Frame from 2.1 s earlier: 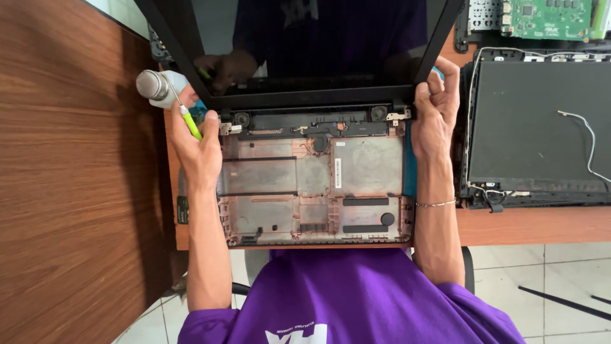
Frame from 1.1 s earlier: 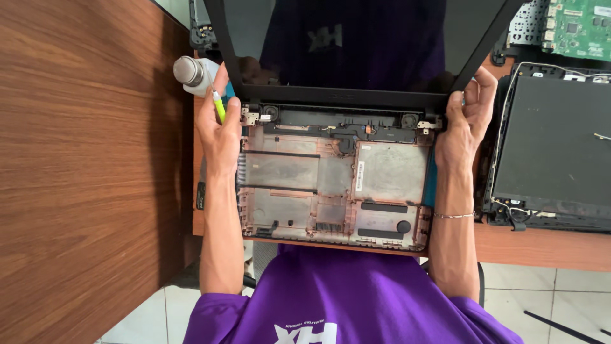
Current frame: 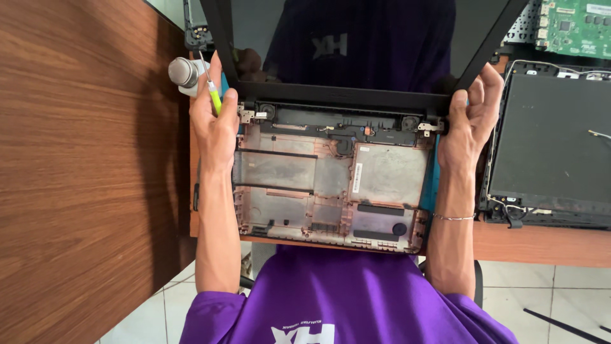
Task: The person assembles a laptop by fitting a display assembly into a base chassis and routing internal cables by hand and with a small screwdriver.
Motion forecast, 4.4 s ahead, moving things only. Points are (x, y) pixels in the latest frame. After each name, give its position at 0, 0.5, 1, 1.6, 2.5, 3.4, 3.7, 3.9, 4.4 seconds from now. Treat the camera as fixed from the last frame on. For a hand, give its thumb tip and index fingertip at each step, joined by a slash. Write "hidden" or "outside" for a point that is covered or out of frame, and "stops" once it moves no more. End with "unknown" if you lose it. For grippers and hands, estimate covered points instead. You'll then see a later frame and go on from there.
black ASUS laptop display assembly: (351, 53) (349, 49) (349, 54) (344, 53) (339, 53) (334, 59) (334, 62) (340, 64) (353, 66)
small lime-green screwdriver: (214, 96) (220, 96) (231, 99) (394, 159) (395, 160) (394, 161) (383, 159) (355, 155) (244, 188)
left hand: (234, 94)/(218, 52) (234, 95)/(220, 60) (239, 95)/(228, 61) (372, 157)/(402, 129) (365, 159)/(406, 126) (370, 158)/(405, 131) (364, 154)/(395, 136) (349, 157)/(347, 148) (251, 178)/(246, 160)
right hand: (456, 87)/(475, 65) (457, 86)/(478, 65) (455, 92)/(475, 69) (453, 95)/(468, 75) (456, 94)/(460, 82) (455, 103)/(462, 88) (455, 102)/(460, 87) (456, 98)/(465, 83) (448, 87)/(461, 68)

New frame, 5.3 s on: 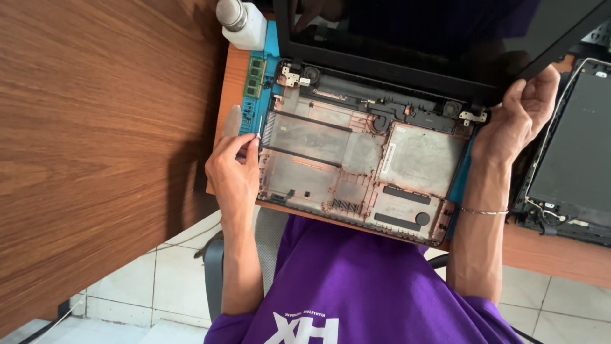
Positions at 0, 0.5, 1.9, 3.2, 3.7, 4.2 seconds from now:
black ASUS laptop display assembly: (415, 46) (416, 50) (435, 57) (441, 56) (441, 55) (441, 64)
small lime-green screwdriver: (260, 134) (257, 150) stops
left hand: (257, 139)/(252, 134) (248, 134)/(246, 129) (310, 68)/(307, 43) (305, 48)/(305, 40) (307, 51)/(305, 31) (314, 53)/(318, 41)
right hand: (512, 80)/(527, 64) (521, 78)/(533, 65) (538, 100)/(553, 85) (553, 96)/(563, 83) (556, 108)/(565, 97) (559, 118)/(566, 106)

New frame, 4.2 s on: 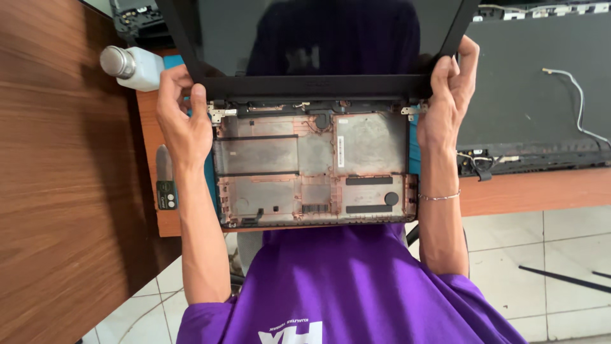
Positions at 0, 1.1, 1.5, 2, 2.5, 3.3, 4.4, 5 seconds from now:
black ASUS laptop display assembly: (317, 48) (317, 55) (323, 56) (321, 56) (315, 60) stops
left hand: (200, 83)/(197, 70) (202, 88)/(200, 74) (206, 90)/(206, 76) (204, 88)/(204, 74) (310, 137)/(312, 136) (377, 125)/(376, 124) (354, 154)/(366, 134) (352, 157)/(362, 134)
right hand: (441, 55)/(446, 41) (437, 59)/(439, 36) (440, 61)/(447, 37) (448, 54)/(435, 34) (445, 61)/(430, 42) (446, 62)/(433, 43) (445, 61)/(426, 46) (442, 62)/(426, 49)

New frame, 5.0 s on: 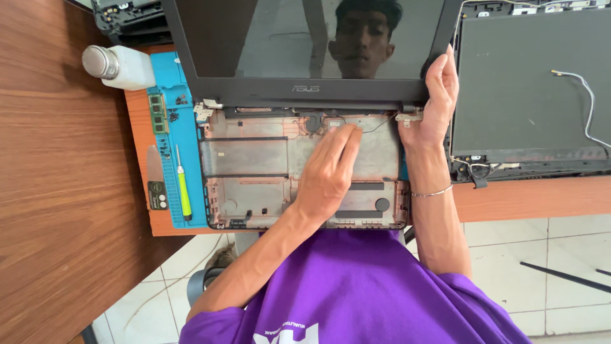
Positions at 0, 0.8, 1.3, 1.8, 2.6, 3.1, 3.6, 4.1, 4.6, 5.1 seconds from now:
black ASUS laptop display assembly: (310, 52) (306, 51) (310, 51) (313, 43) (301, 43) (296, 75) (301, 150) (304, 161) (311, 155) (306, 153)
thin black antenna wire: (376, 127) (359, 115) (342, 130) (374, 245) stops
left hand: (347, 154)/(358, 130) (323, 124)/(328, 113) (286, 141)/(284, 135) (182, 101)/(166, 77) (179, 98)/(180, 78) (177, 136)/(182, 130) (199, 195)/(206, 194) (209, 196)/(208, 194) (214, 186)/(209, 190) (210, 183)/(202, 187)
right hand: (443, 54)/(426, 41) (442, 53)/(423, 38) (442, 54)/(425, 38) (449, 51)/(427, 38) (434, 61)/(431, 33) (417, 112)/(418, 83) (403, 173)/(401, 165) (406, 178)/(416, 191) (408, 175)/(419, 182) (400, 178)/(410, 181)

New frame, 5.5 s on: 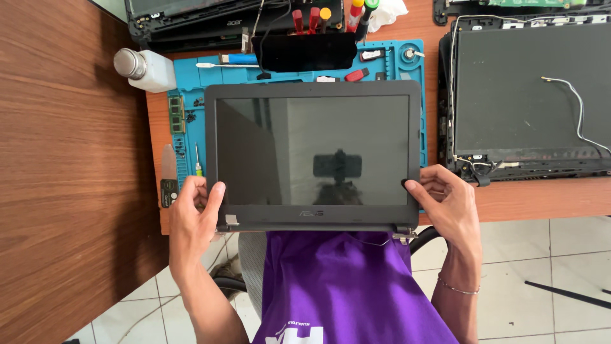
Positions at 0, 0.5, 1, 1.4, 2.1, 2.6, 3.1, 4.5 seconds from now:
black ASUS laptop display assembly: (313, 155) (300, 153) (305, 150) (308, 157) (360, 144) (450, 123) (504, 104) (522, 79)
left hand: (221, 183)/(212, 187) (203, 179)/(203, 173) (213, 177)/(211, 163) (211, 179)/(205, 170) (273, 156)/(268, 155) (406, 123)/(392, 124) (489, 97)/(468, 98) (479, 93)/(480, 71)
right hand: (409, 182)/(413, 179) (403, 185)/(409, 175) (409, 191)/(416, 165) (417, 201)/(426, 172) (514, 180)/(530, 146) outside outside outside

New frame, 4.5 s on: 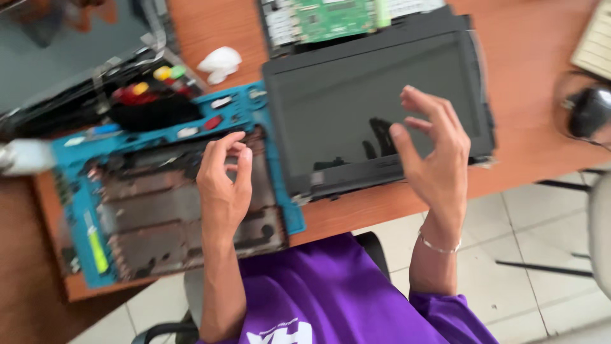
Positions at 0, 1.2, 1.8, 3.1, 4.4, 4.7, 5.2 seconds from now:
laptop base chassis: (186, 205) (166, 214) (160, 217) (200, 207) (200, 216) (200, 214) (177, 214)
small lime-green screwdriver: (95, 246) (95, 246) hidden (108, 247) (192, 122) stops
left hand: (245, 150)/(242, 133) (94, 250)/(83, 241) (80, 256)/(79, 249) (73, 264)/(61, 268) (125, 141)/(127, 132) (119, 146)/(111, 142) (80, 255)/(85, 245)
right hand: (397, 126)/(406, 87) (229, 212)/(235, 168) (242, 201)/(244, 161) (265, 189)/(263, 173) (270, 194)/(266, 180) stops

